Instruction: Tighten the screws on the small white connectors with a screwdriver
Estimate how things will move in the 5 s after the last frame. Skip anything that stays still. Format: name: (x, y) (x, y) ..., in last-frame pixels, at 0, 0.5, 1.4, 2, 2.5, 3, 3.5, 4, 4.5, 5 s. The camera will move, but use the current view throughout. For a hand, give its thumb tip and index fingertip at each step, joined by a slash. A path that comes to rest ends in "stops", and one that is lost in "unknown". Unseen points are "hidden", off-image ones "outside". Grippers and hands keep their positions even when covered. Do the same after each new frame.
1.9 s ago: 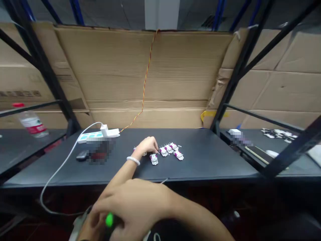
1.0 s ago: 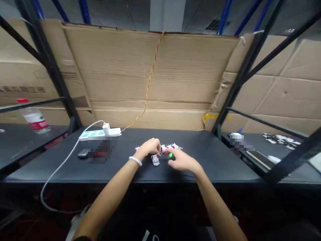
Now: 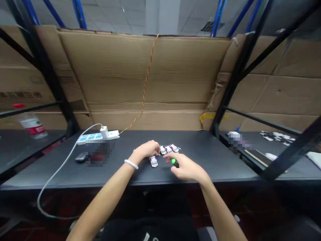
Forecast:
green and black screwdriver: (175, 163) (175, 163) (177, 167) (174, 169) (173, 165) (170, 163) (169, 163) (166, 165) (172, 162) (172, 162)
left hand: (155, 155)/(159, 156) (152, 155)/(156, 156) (160, 156)/(164, 161) (152, 165)/(160, 167) (156, 165)/(160, 167) (156, 162)/(158, 165) (155, 162)/(157, 165) (155, 164)/(157, 166) (152, 163)/(154, 165) (152, 163)/(155, 165)
right hand: (174, 169)/(162, 159) (174, 170)/(163, 160) (166, 159)/(163, 161) (160, 165)/(160, 173) (160, 163)/(161, 173) (160, 162)/(160, 171) (160, 162)/(159, 171) (158, 164)/(157, 172) (162, 160)/(159, 162) (163, 161)/(160, 163)

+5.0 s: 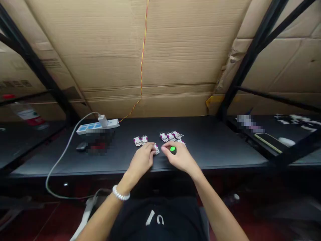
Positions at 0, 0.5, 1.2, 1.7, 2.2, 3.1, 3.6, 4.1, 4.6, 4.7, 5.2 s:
green and black screwdriver: (173, 150) (175, 149) (198, 142) (178, 140) (174, 140) (161, 140) (162, 141) (165, 138) (165, 136) (165, 137) (161, 140)
small white and purple connector: (156, 149) (156, 150) (163, 154) stops
left hand: (153, 150)/(156, 153) (153, 152)/(156, 154) (160, 158)/(164, 159) stops
right hand: (163, 148)/(160, 151) (164, 148)/(162, 150) (205, 138)/(204, 124) (180, 137)/(184, 124) (175, 138)/(178, 123) (161, 137)/(158, 124) (165, 139)/(162, 123) (163, 133)/(164, 120) (162, 131)/(162, 118) (162, 131)/(163, 119) (165, 136)/(160, 122)

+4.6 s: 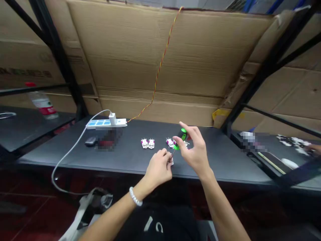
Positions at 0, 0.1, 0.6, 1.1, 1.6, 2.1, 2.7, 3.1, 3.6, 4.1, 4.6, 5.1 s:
right hand: (176, 136)/(178, 124) (176, 136)/(179, 125) (180, 141)/(176, 128) (176, 142)/(178, 131) (182, 142)/(180, 126) (178, 143)/(179, 128) (181, 144)/(178, 129) (183, 144)/(178, 128) (182, 143)/(180, 129) (183, 145)/(179, 130) (180, 141)/(177, 130) (177, 143)/(176, 129)

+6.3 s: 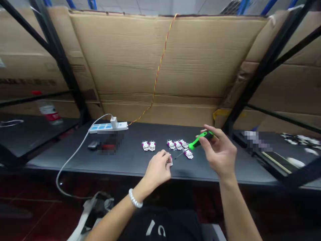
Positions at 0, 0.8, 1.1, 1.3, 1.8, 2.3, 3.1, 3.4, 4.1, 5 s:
green and black screwdriver: (195, 143) (208, 148) (207, 148) (206, 149) (208, 150) (209, 152) (218, 157) (210, 154) (204, 152) (202, 152)
left hand: (167, 164)/(171, 165) (168, 149)/(168, 149) (168, 149)/(169, 148) (168, 149)/(169, 149) (169, 150)/(171, 150) (174, 153)/(173, 152) (164, 153)/(167, 156) (166, 157)/(170, 161) (168, 160)/(172, 163) (170, 161)/(172, 165)
right hand: (199, 138)/(203, 127) (213, 143)/(216, 134) (211, 143)/(214, 134) (211, 144)/(213, 134) (211, 145)/(213, 135) (212, 147)/(214, 138) (223, 152)/(227, 139) (213, 150)/(214, 139) (206, 148)/(206, 138) (204, 149)/(204, 139)

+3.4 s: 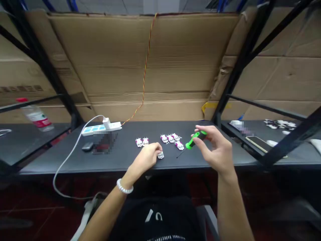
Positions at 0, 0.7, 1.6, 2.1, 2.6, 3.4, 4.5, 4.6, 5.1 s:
green and black screwdriver: (192, 142) (188, 141) (186, 142) (180, 141) (176, 140) (163, 138) stops
left hand: (158, 151)/(162, 153) (160, 153)/(164, 156) (162, 154)/(164, 157) (162, 156)/(164, 159) (163, 158)/(164, 159) (163, 158)/(164, 160) (161, 159)/(163, 158) stops
right hand: (194, 138)/(195, 129) (190, 138)/(189, 129) (188, 139)/(187, 130) (182, 139)/(182, 129) (179, 138)/(180, 125) (164, 136)/(160, 124) (164, 133)/(161, 118) (161, 135)/(161, 124) (163, 134)/(161, 122)

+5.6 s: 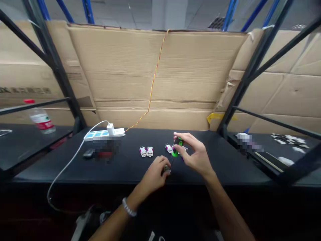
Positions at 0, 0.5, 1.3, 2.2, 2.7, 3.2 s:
green and black screwdriver: (177, 150) (173, 150) (174, 150) (176, 151) (174, 150) (191, 151)
small white and purple connector: (167, 169) (167, 169) (167, 169) (167, 169) (166, 169) (164, 162)
left hand: (168, 173)/(170, 171) (168, 173)/(170, 171) (168, 172)/(170, 171) (168, 173)/(171, 171) (168, 172)/(170, 171) (163, 165)/(168, 162)
right hand: (175, 145)/(172, 135) (169, 146)/(170, 135) (170, 145)/(170, 135) (170, 144)/(174, 137) (171, 145)/(170, 138) (192, 144)/(193, 136)

